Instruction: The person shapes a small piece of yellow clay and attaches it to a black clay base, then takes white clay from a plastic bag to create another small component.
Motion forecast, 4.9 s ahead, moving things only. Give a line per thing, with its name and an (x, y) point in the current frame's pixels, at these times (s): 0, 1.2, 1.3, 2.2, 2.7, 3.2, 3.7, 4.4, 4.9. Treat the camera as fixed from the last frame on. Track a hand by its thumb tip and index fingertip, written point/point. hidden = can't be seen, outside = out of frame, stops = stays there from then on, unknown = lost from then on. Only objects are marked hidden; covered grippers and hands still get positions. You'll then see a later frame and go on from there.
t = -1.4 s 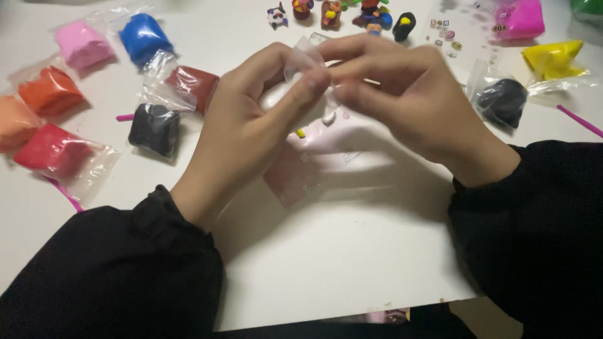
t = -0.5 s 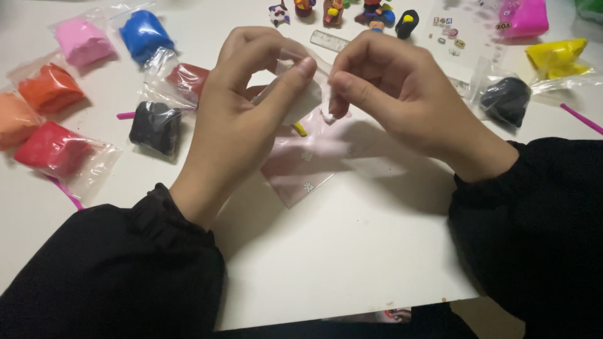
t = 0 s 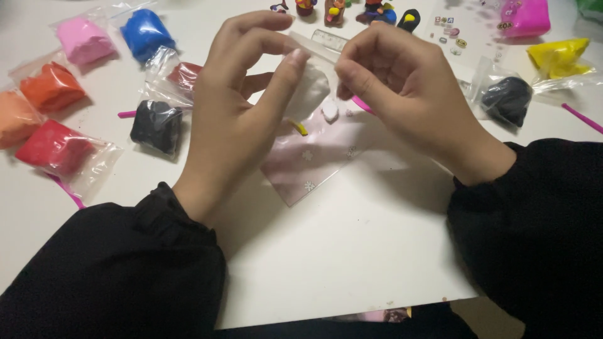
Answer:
clear plastic bag of white clay: (306, 80) (318, 102) (318, 101) (314, 82) (312, 78) (347, 56) (428, 42) (572, 19) (572, 19)
small piece of white clay: (330, 110) (330, 110) (330, 110) (330, 110) (330, 110) (330, 110) (330, 110) (330, 110) (351, 90)
small lump of yellow clay: (289, 87) (289, 87) (289, 87) (289, 87) (289, 87) (289, 87) (290, 79) (290, 71) hidden
left hand: (302, 57)/(303, 61) (312, 75)/(307, 84) (313, 73)/(305, 83) (303, 57)/(304, 70) (300, 52)/(304, 52) (320, 73)/(310, 53) (294, 103)/(294, 96) (282, 73)/(279, 79) (297, 57)/(268, 100)
right hand: (338, 68)/(342, 75) (326, 86)/(331, 90) (326, 87)/(330, 88) (336, 64)/(346, 72) (341, 65)/(347, 68) (383, 21)/(393, 28) outside (350, 106)/(339, 69) (337, 96)/(330, 93)

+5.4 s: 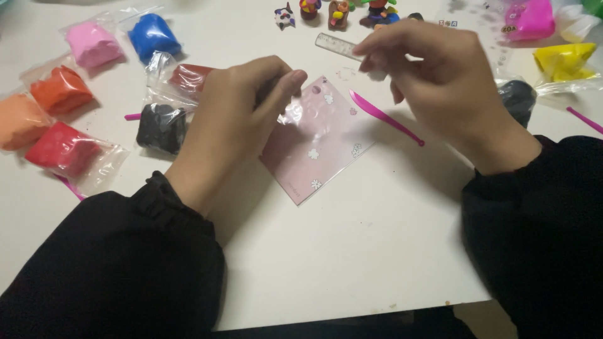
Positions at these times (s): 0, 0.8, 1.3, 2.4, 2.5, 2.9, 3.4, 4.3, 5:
small piece of white clay: (377, 73) (368, 71) (362, 69) hidden hidden (331, 75) (335, 88) (325, 96) (334, 99)
left hand: (302, 75)/(282, 101) (292, 71)/(287, 84) (291, 64)/(287, 83) (309, 110)/(318, 105) (319, 114)/(323, 103) (328, 80)/(332, 98) (325, 80)/(317, 111) (339, 93)/(322, 127) (336, 106)/(321, 128)
right hand: (389, 61)/(360, 52) (366, 61)/(381, 52) (360, 62)/(358, 55) (382, 34)/(372, 37) (389, 27)/(383, 27) (344, 80)/(322, 32) (334, 93)/(344, 132) (336, 89)/(344, 121) (339, 84)/(338, 96)

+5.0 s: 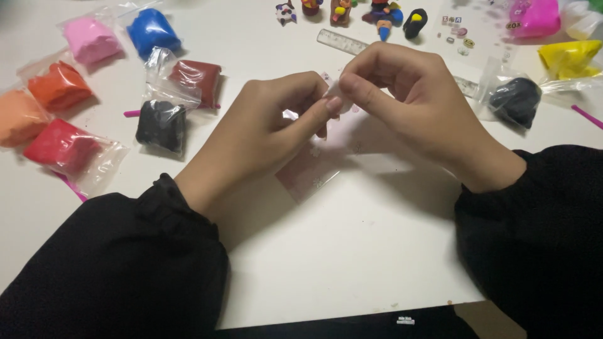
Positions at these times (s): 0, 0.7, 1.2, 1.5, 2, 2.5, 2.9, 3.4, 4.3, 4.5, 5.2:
small piece of white clay: (336, 95) (324, 88) (332, 74) (332, 77) (336, 73) (338, 91) (342, 81) (344, 92) (350, 80) stops
left hand: (338, 102)/(323, 125) (336, 94)/(308, 130) (341, 82)/(325, 126) (343, 92)/(345, 109) (345, 93)/(353, 107) (337, 94)/(317, 111) (340, 94)/(318, 109) (339, 89)/(322, 101) (338, 86)/(325, 101) stops
right hand: (341, 80)/(340, 92) (338, 84)/(331, 79) (336, 92)/(332, 91) (344, 84)/(326, 91) (347, 73)/(333, 74) (347, 76)/(348, 86) (349, 78)/(338, 74) (344, 80)/(342, 79) (351, 75)/(348, 71) (345, 82)/(343, 77) (341, 81)/(338, 67)

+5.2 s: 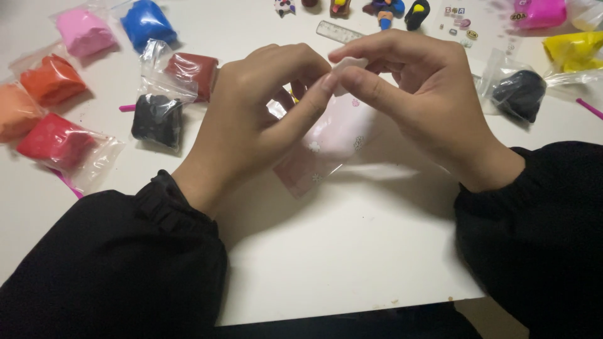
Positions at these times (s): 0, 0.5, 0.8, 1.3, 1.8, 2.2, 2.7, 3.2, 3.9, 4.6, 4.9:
small piece of white clay: (348, 72) (338, 75) (340, 78) (337, 75) (334, 80) (328, 83) (337, 80) (333, 86) (334, 123) (337, 121) (336, 118)
left hand: (334, 78)/(326, 96) (335, 76)/(323, 92) (331, 74)/(323, 91) (331, 73)/(317, 89) (334, 76)/(332, 77) (331, 76)/(329, 79) (327, 68)/(339, 76) (337, 95)/(336, 71) (306, 105)/(281, 107) (309, 145)/(320, 137) (313, 149)/(337, 108)
right hand: (340, 74)/(336, 59) (333, 92)/(355, 48) (329, 93)/(343, 56) (331, 99)/(330, 106) (326, 103)/(341, 107) (332, 87)/(343, 98) (357, 51)/(352, 71) (342, 70)/(351, 81) (338, 111)/(344, 113) (366, 115)/(337, 102) (378, 139)/(340, 136)

